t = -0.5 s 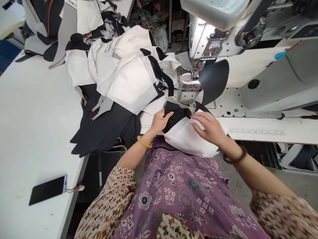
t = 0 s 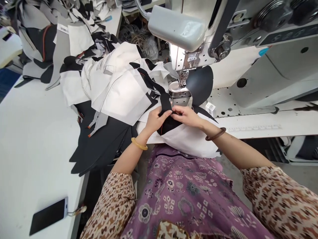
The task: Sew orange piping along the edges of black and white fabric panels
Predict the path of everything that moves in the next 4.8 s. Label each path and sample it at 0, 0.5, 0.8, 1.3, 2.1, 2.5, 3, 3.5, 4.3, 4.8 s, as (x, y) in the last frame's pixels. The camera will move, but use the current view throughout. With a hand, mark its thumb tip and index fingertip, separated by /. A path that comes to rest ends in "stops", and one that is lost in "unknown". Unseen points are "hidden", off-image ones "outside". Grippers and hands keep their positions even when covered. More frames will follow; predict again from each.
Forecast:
black and white fabric panel: (186, 131) (185, 117) (188, 116) (193, 114) (208, 104) (210, 102) (210, 102) (224, 102) (224, 105) (212, 117)
left hand: (170, 110)/(172, 107) (173, 81)/(173, 76) (173, 98)/(176, 93) (177, 96)/(182, 92) (179, 94)/(184, 91) (180, 94)/(185, 90) (178, 96)/(184, 91) (177, 97)/(184, 88) (183, 100)/(186, 94) (184, 97)/(186, 96)
right hand: (172, 116)/(176, 116) (178, 93)/(184, 98) (181, 94)/(186, 99) (194, 82)/(196, 92) (189, 71)/(187, 72) (190, 73)/(188, 73) (189, 71)/(187, 70) (178, 118)/(180, 113) (202, 106)/(195, 111) (206, 103)/(201, 107)

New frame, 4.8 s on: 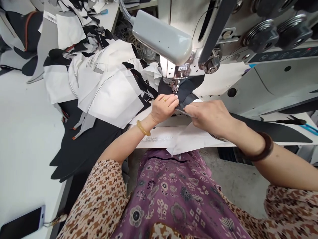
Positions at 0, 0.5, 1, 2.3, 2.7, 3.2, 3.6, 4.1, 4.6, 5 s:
black and white fabric panel: (201, 126) (202, 122) (200, 125) (195, 126) (197, 112) (197, 122) (220, 125) (218, 116) (216, 108) (210, 117)
left hand: (175, 103)/(178, 102) (172, 104)/(178, 102) (172, 102)/(177, 97) (172, 97)/(175, 97) (175, 102)/(172, 106) (178, 102)/(176, 102) (177, 102)/(176, 101) (174, 101)/(178, 102) (171, 99)/(176, 98) (176, 100)/(177, 96)
right hand: (196, 112)/(191, 116) (190, 112)/(188, 119) (187, 105)/(184, 112) (184, 103)/(183, 108) (184, 117)/(188, 116) (193, 123)/(192, 121) (197, 109)/(193, 110) (195, 114)/(192, 120) (195, 109)/(194, 115) (200, 101)/(195, 102)

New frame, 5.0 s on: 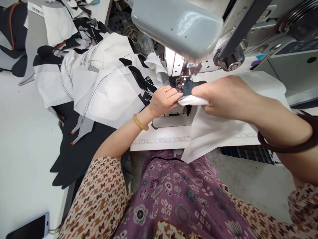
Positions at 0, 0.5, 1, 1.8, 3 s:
black and white fabric panel: (221, 119) (231, 109) (234, 110) (231, 126) (237, 110)
left hand: (181, 100)/(181, 96) (177, 106)/(183, 103) (176, 97)/(181, 97) (183, 99)/(175, 102) (176, 97)/(180, 96)
right hand: (210, 102)/(204, 102) (200, 111)/(196, 117) (196, 109)/(194, 113) (209, 104)/(201, 99) (199, 104)/(197, 111)

